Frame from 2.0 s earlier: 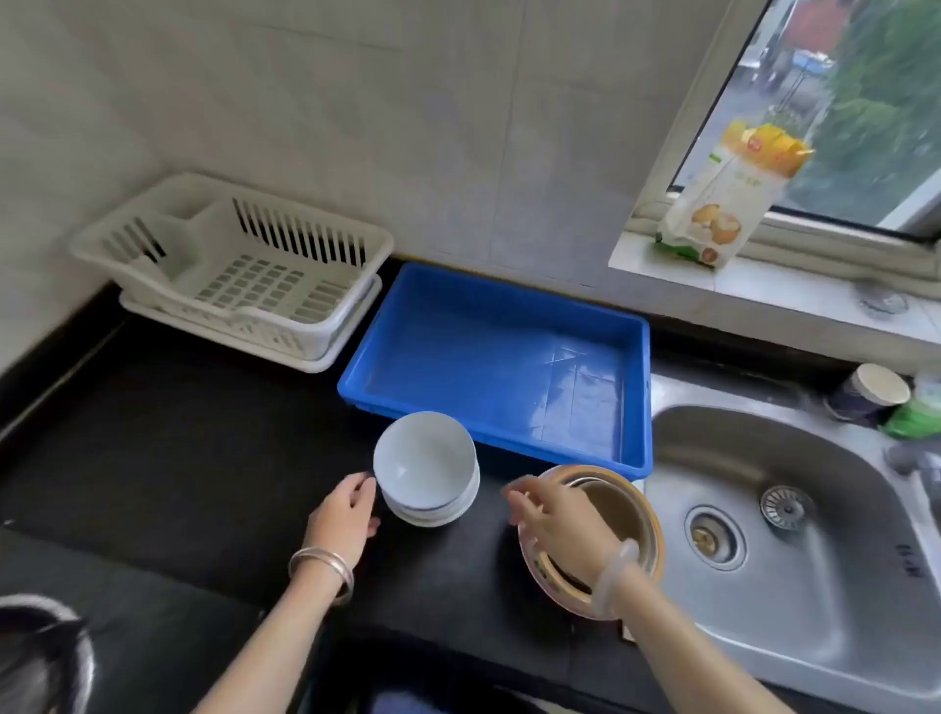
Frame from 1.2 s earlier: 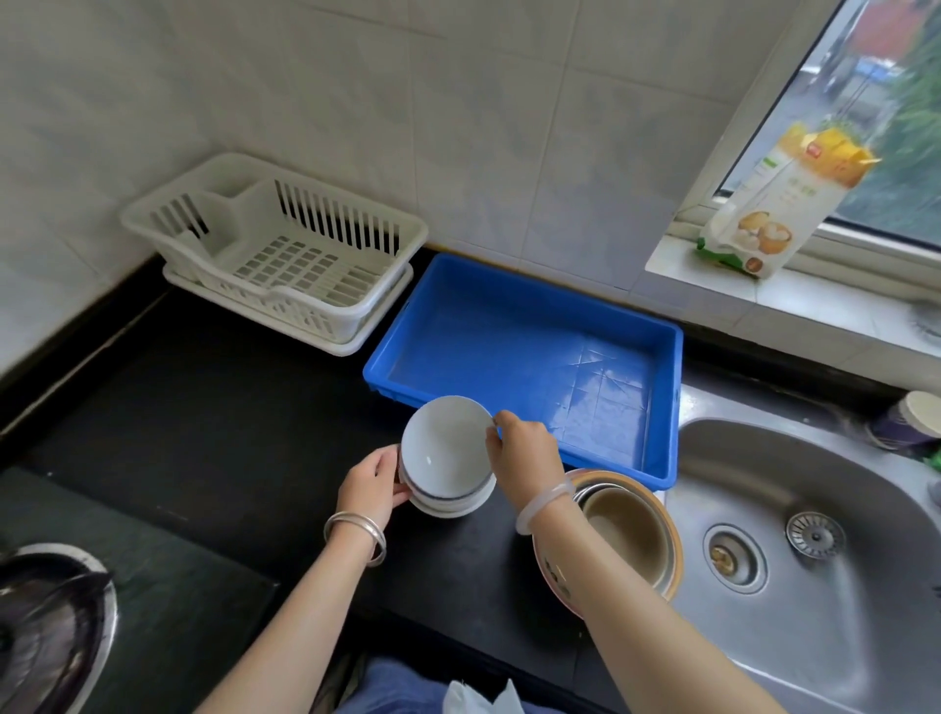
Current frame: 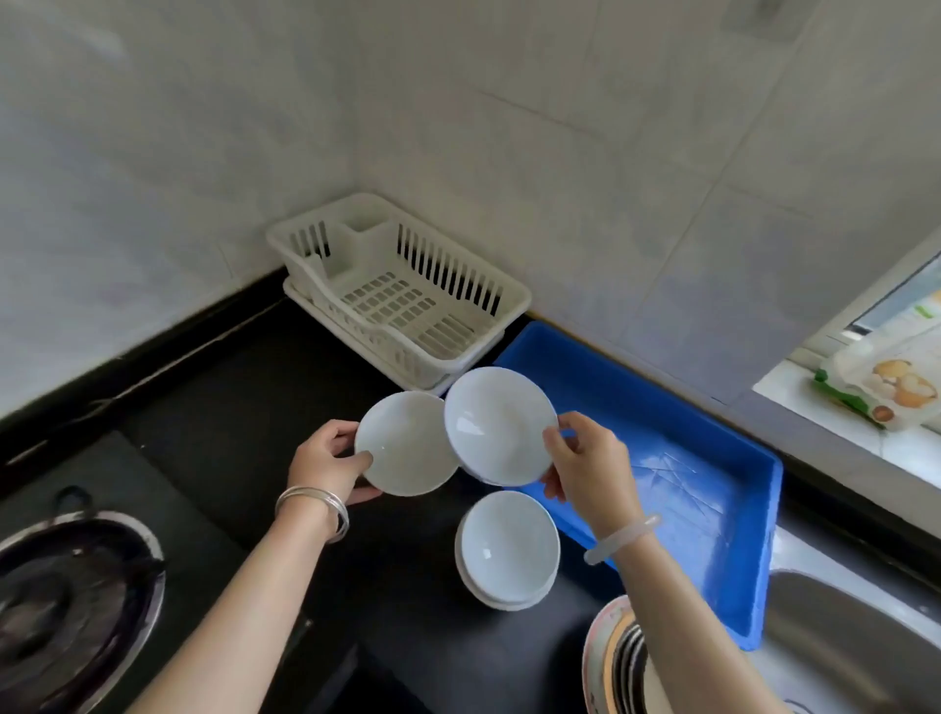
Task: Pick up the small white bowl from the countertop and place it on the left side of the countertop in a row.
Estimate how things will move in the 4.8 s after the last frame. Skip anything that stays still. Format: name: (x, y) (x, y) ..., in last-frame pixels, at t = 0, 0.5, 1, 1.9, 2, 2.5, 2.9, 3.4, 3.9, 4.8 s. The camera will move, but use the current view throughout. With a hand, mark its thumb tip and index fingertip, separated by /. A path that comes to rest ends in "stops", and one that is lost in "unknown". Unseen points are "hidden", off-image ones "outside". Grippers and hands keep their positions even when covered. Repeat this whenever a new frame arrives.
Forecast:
small white bowl: (500, 425) (340, 374) (299, 344) (292, 342) (285, 335) (266, 320) stops
small white bowl: (407, 443) (240, 386) (208, 362) (209, 365) (206, 363) (193, 351) stops
left hand: (372, 459)/(372, 430) (226, 423)/(212, 404) (200, 400)/(182, 386) (208, 399)/(193, 397) (206, 395)/(190, 395) (192, 380)/(178, 381) (189, 377)/(174, 380) (220, 393)/(215, 390) (419, 481)/(427, 473) (456, 528)/(466, 515)
right hand: (552, 432)/(541, 439) (380, 375)/(374, 373) (332, 351)/(327, 345) (314, 355)/(318, 343) (308, 347)/(310, 336) (288, 334)/(294, 326) (284, 330)/(292, 325) (300, 327)/(296, 332) (482, 452)/(474, 450) (574, 520)/(570, 521)

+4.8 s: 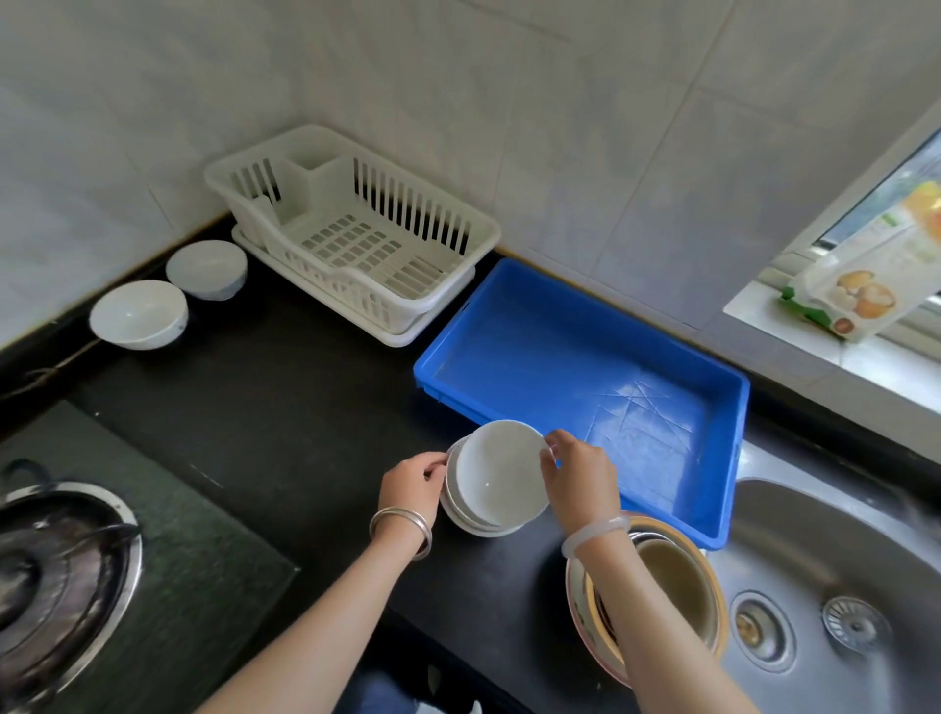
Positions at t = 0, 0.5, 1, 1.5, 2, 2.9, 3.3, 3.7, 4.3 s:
small white bowl: (503, 473) (531, 462) (472, 383) (316, 343) (285, 324) (276, 326) (263, 309) (255, 302) (256, 305)
small white bowl: (466, 492) (479, 486) (394, 416) (227, 392) (198, 370) (200, 370) (194, 360) stops
left hand: (436, 465)/(445, 453) (447, 459)/(453, 452) (345, 415)/(346, 396) (179, 411)/(172, 399) (159, 391)/(148, 381) (187, 397)/(180, 400) (183, 387)/(172, 389) (183, 388)/(173, 386) (239, 409)/(234, 405)
right hand: (551, 447)/(548, 449) (577, 446)/(575, 443) (526, 375)/(512, 373) (362, 340)/(358, 334) (327, 328)/(324, 321) (307, 341)/(316, 330) (291, 325)/(302, 315) (282, 318)/(293, 309) (318, 316)/(310, 319)

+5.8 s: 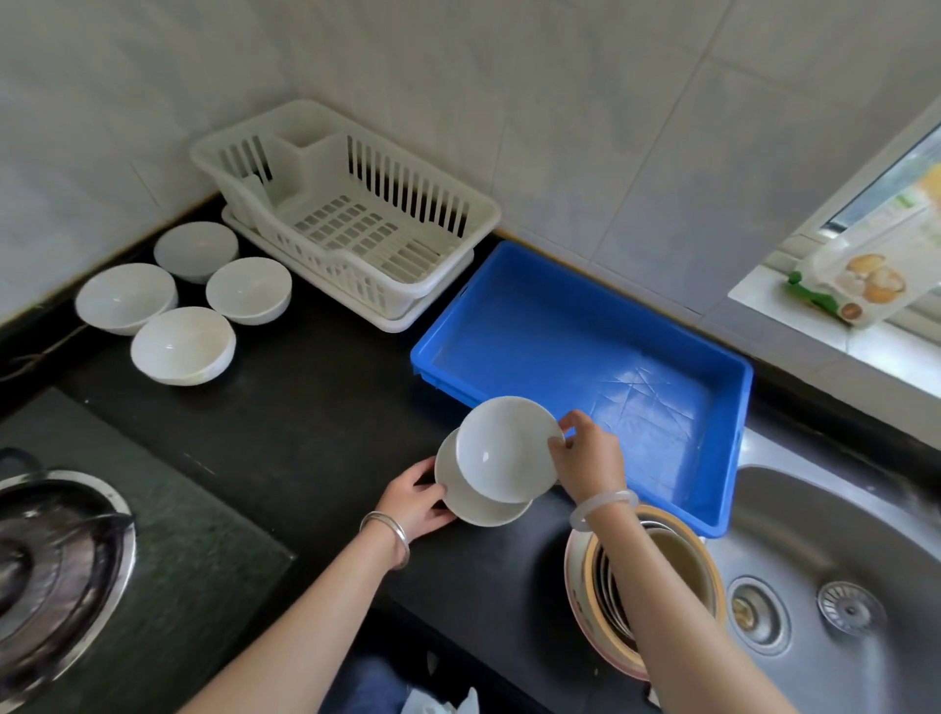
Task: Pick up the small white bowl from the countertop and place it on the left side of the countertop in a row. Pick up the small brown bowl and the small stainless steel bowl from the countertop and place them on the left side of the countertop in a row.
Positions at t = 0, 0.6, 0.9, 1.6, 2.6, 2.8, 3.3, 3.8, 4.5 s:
small white bowl: (509, 449) (427, 376) (357, 349) (332, 344) (313, 331) stops
larger white bowl: (473, 489) (335, 418) (258, 408) (247, 399) stops
left hand: (449, 490)/(443, 460) (301, 446)/(283, 425) (224, 443)/(213, 426) (219, 432)/(205, 419) (221, 430)/(218, 431) (227, 435)/(220, 434) (442, 465)/(447, 453) (638, 556)/(633, 529) (629, 556)/(628, 539)
right hand: (560, 436)/(555, 433) (467, 370)/(466, 364) (394, 355)/(392, 346) (361, 355)/(366, 343) (348, 338)/(352, 333) (348, 339)/(354, 338) (510, 410)/(497, 418) (700, 583)/(709, 585) (707, 577)/(715, 581)

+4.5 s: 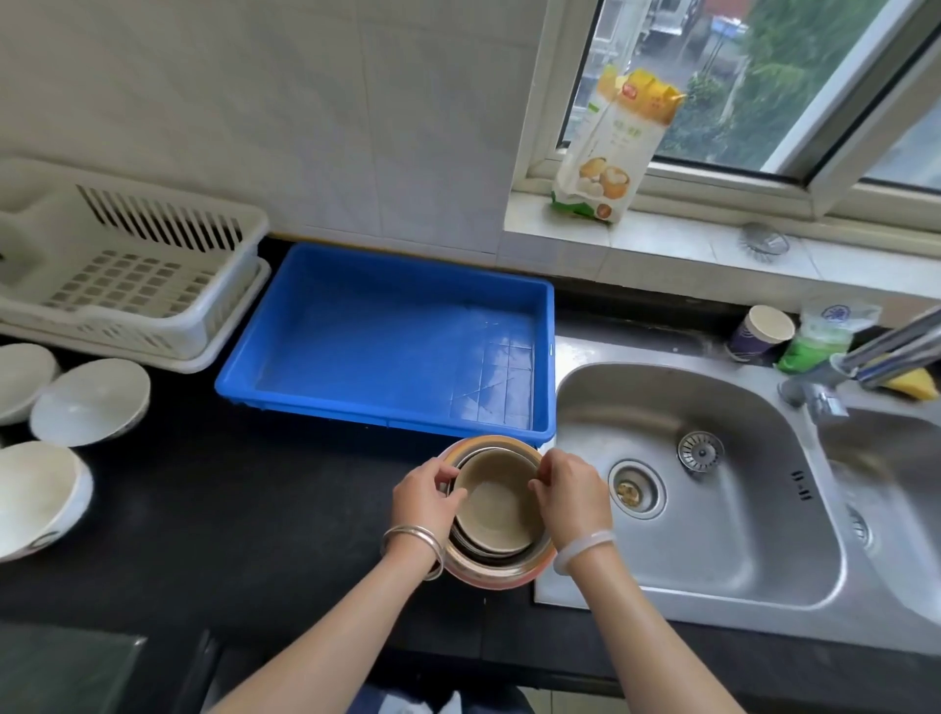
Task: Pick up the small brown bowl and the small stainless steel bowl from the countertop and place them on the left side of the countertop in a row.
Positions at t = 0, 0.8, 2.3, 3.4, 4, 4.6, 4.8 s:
small brown bowl: (498, 499) (530, 476) (181, 431) (168, 438) stops
small brown bowl: hidden (484, 513) (138, 529) (118, 532) stops
small stainless steel bowl: hidden hidden hidden (484, 491) (484, 491) (501, 495) (519, 489)
left hand: (463, 486)/(461, 472) (457, 471)/(458, 478) (80, 576)/(70, 576) (83, 530)/(91, 512) (439, 482)/(440, 468) (443, 494)/(447, 463) (451, 492)/(449, 460)
right hand: (537, 475)/(543, 476) (571, 465)/(567, 465) (226, 433)/(232, 418) (262, 412)/(254, 414) (539, 479)/(538, 491) (552, 483)/(557, 486) (566, 486)/(571, 487)

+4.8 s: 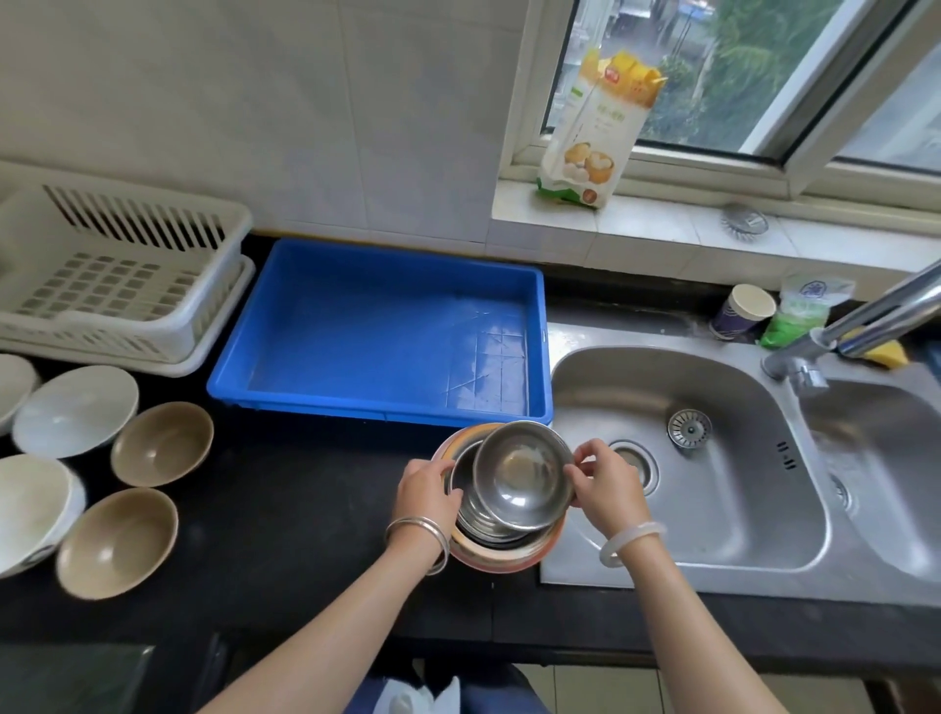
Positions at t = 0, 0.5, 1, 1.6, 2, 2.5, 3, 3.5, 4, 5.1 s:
small stainless steel bowl: (523, 474) (539, 474) (542, 474) (457, 434) (302, 446) (263, 457) (253, 458) stops
small stainless steel bowl: (473, 501) (489, 499) (494, 505) (371, 495) (218, 559) (195, 575) (208, 567) (217, 562) stops
small stainless steel bowl: hidden hidden hidden (477, 491) (477, 491) (477, 491) (477, 491) (477, 491) (477, 491) (519, 482)
left hand: (456, 482)/(451, 450) (461, 469)/(459, 462) (457, 461)/(461, 459) (327, 486)/(326, 467) (195, 573)/(187, 558) (179, 593)/(174, 581) (177, 592)/(174, 578) (146, 600)/(145, 580) (360, 488)/(361, 474) (456, 488)/(447, 459)
right hand: (568, 469)/(573, 470) (584, 472)/(588, 471) (585, 472)/(578, 464) (502, 427)/(496, 422) (352, 435)/(347, 433) (310, 454)/(309, 444) (298, 451)/(300, 443) (302, 448)/(304, 446) (494, 447)/(494, 445) (564, 470)/(564, 484)

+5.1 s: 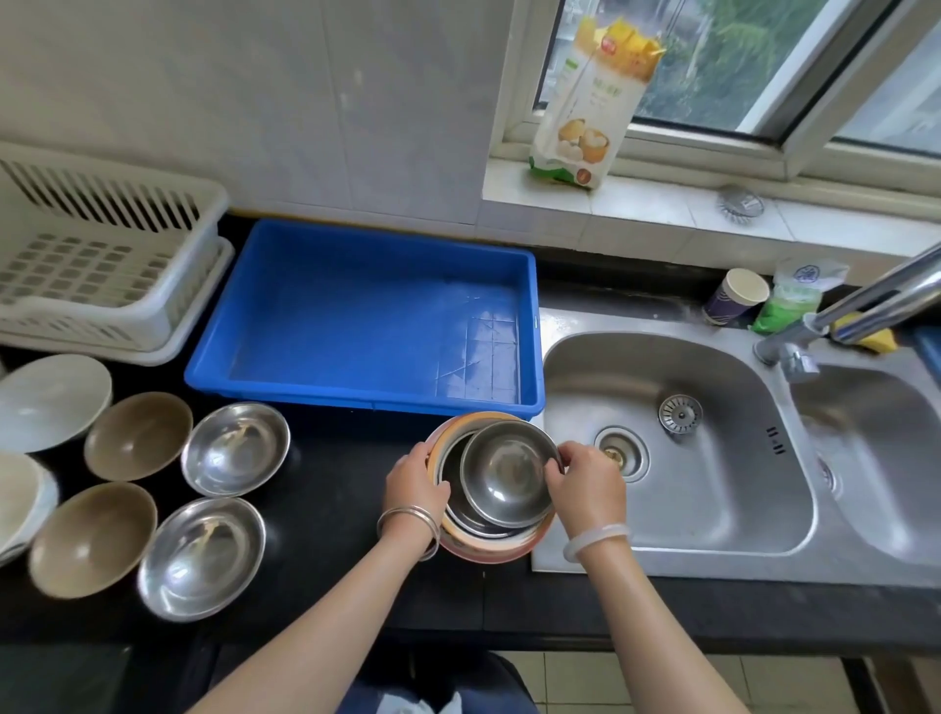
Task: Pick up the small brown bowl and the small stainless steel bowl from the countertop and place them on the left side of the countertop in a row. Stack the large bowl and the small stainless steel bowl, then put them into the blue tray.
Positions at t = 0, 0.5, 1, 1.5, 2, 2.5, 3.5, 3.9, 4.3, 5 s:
small stainless steel bowl: (510, 473) (527, 464) (540, 449) (477, 403) (349, 426) (338, 454) stops
stainless steel bowl: (470, 508) (480, 493) (477, 474) (407, 452) (328, 542) (320, 570) (302, 583) (303, 575) stops
large orange-rimmed bowl: (491, 484) (491, 484) (491, 484) (491, 484) (491, 484) (491, 484) (491, 484) (491, 484) (490, 482) (467, 489)
left hand: (446, 479)/(437, 449) (451, 465)/(441, 440) (450, 431)/(454, 432) (354, 439)/(356, 433) (275, 548)/(274, 538) (270, 577)/(271, 575) (258, 575)/(249, 589) (273, 521)/(275, 520) (437, 476)/(430, 460) (400, 468)/(420, 444)
right hand: (556, 460)/(556, 473) (573, 459)/(569, 471) (585, 455)/(579, 468) (517, 411)/(512, 403) (394, 418)/(388, 411) (381, 443)/(380, 445) (381, 438)/(377, 446) (429, 407)/(419, 396) (543, 449)/(544, 438) (529, 484)/(525, 486)

